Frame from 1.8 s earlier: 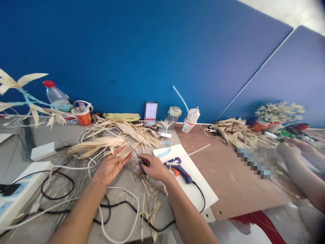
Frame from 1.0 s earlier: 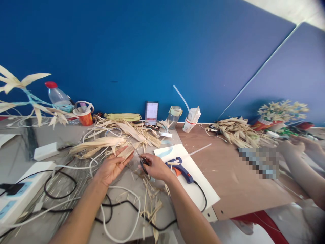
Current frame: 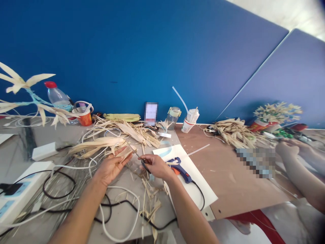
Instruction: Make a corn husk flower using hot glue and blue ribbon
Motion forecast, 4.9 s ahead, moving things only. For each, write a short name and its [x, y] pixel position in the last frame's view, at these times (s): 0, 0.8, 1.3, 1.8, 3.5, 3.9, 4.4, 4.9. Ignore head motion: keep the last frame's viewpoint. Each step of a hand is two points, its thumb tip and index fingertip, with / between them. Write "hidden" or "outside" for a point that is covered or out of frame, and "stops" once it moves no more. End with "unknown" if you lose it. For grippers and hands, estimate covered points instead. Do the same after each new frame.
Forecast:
black-handled scissors: [142, 161] [143, 160] [143, 153] [152, 149] [145, 146] stops
small corn husk flower: [125, 153] [125, 154] [128, 159] [122, 149] [116, 151] [112, 150] [120, 151] [125, 155]
short corn husk piece: hidden hidden [136, 162] [137, 153] hidden hidden [129, 160] [131, 161]
left hand: [125, 158]/[125, 144] [125, 158]/[126, 144] [134, 160]/[135, 156] [127, 150]/[128, 152] [123, 151]/[126, 149] [119, 148]/[122, 149] [127, 151]/[122, 155] [132, 155]/[130, 157]
right hand: [140, 166]/[136, 160] [138, 162]/[137, 160] [139, 158]/[141, 148] [147, 150]/[149, 144] [140, 144]/[141, 143] [133, 146]/[133, 147] [131, 154]/[129, 157] [137, 150]/[138, 156]

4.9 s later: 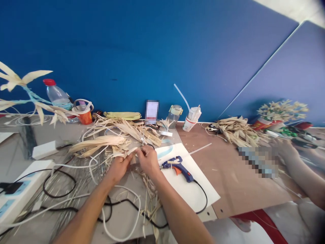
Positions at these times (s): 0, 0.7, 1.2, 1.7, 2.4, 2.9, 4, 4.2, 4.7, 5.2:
small corn husk flower: [126, 154] [127, 156] [126, 155] [124, 156] [123, 153] [124, 154] [120, 153] [119, 153] [123, 155] [124, 159]
short corn husk piece: [132, 160] [136, 162] [134, 159] [133, 149] [135, 155] [135, 154] [145, 146] [156, 141] hidden hidden
left hand: [133, 154]/[130, 156] [139, 159]/[136, 163] [135, 155]/[134, 161] [133, 155]/[133, 158] [133, 154]/[132, 157] [136, 156]/[136, 155] [131, 155]/[125, 161] [129, 152]/[127, 156] [135, 154]/[131, 161] [140, 161]/[138, 162]
right hand: [138, 148]/[139, 155] [139, 150]/[141, 156] [137, 151]/[138, 154] [133, 158]/[136, 155] [137, 155]/[138, 156] [135, 155]/[138, 157] [143, 149]/[147, 151] [154, 141]/[157, 146] [137, 153]/[136, 155] [143, 148]/[146, 154]

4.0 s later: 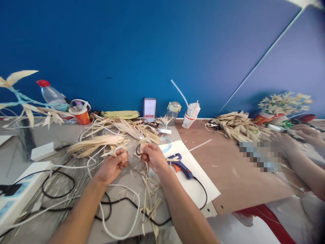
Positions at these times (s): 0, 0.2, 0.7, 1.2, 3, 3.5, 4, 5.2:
black-handled scissors: [141, 145] [141, 145] [141, 145] [141, 145] hidden [125, 139] [110, 159] [108, 167]
small corn husk flower: [117, 152] [117, 153] [120, 155] [122, 158] hidden [114, 151] [109, 152] [112, 154]
short corn husk piece: [143, 144] [154, 139] hidden hidden hidden hidden hidden hidden
left hand: [128, 154]/[123, 160] [126, 151]/[125, 155] [133, 153]/[130, 160] [138, 160]/[136, 161] unknown
right hand: [141, 148]/[145, 149] [151, 139]/[155, 144] [135, 152]/[134, 154] [141, 146]/[144, 153] [143, 145]/[143, 141] [136, 136]/[139, 135] [127, 152]/[131, 142] [126, 167]/[126, 159]

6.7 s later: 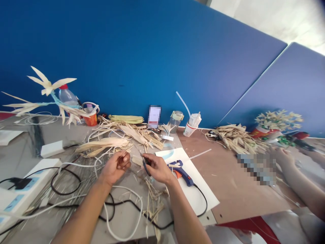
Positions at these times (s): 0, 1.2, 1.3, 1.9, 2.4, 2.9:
black-handled scissors: [144, 162] [147, 167] [147, 167] [148, 166] [151, 153] [138, 147]
left hand: [127, 151]/[122, 157] [131, 156]/[126, 161] [131, 156]/[126, 161] [130, 157]/[125, 162] [134, 153]/[132, 156] [132, 152]/[128, 158]
right hand: [145, 166]/[139, 157] [148, 171]/[142, 163] [148, 172]/[142, 164] [150, 170]/[143, 162] [151, 157]/[152, 147] [139, 153]/[138, 151]

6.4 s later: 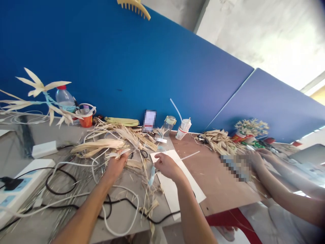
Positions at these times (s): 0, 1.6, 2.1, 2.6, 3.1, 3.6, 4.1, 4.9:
small corn husk flower: hidden hidden [115, 154] [120, 157] [121, 159] [117, 155] [119, 158] [118, 154]
long thin corn husk strip: [145, 169] [145, 142] [134, 149] [131, 152] [134, 154] [138, 151] [132, 153] [150, 160]
right hand: [156, 164]/[155, 158] [145, 142]/[145, 144] [135, 155]/[130, 154] [133, 156]/[131, 163] [136, 153]/[136, 163] [142, 147]/[138, 158] [133, 155]/[132, 166] [154, 141]/[148, 149]

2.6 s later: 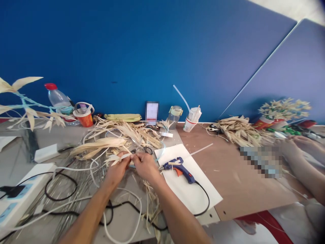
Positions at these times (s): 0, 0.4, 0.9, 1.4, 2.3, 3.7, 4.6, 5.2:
small corn husk flower: [118, 159] [118, 161] [114, 157] [117, 159] [114, 156] [132, 175] [138, 162] [130, 156]
long thin corn husk strip: [130, 152] [133, 154] [137, 151] [131, 153] [151, 161] [143, 152] [146, 164] [143, 163]
left hand: [130, 155]/[130, 158] [132, 157]/[132, 161] [127, 151]/[124, 159] [131, 156]/[131, 159] [129, 151]/[124, 158] [143, 179]/[144, 182] [139, 165]/[142, 164] [136, 160]/[135, 155]
right hand: [133, 156]/[130, 165] [135, 153]/[135, 166] [141, 147]/[138, 158] [132, 155]/[132, 168] [156, 138]/[148, 148] [139, 161]/[142, 163] [150, 147]/[150, 150] [145, 150]/[146, 155]

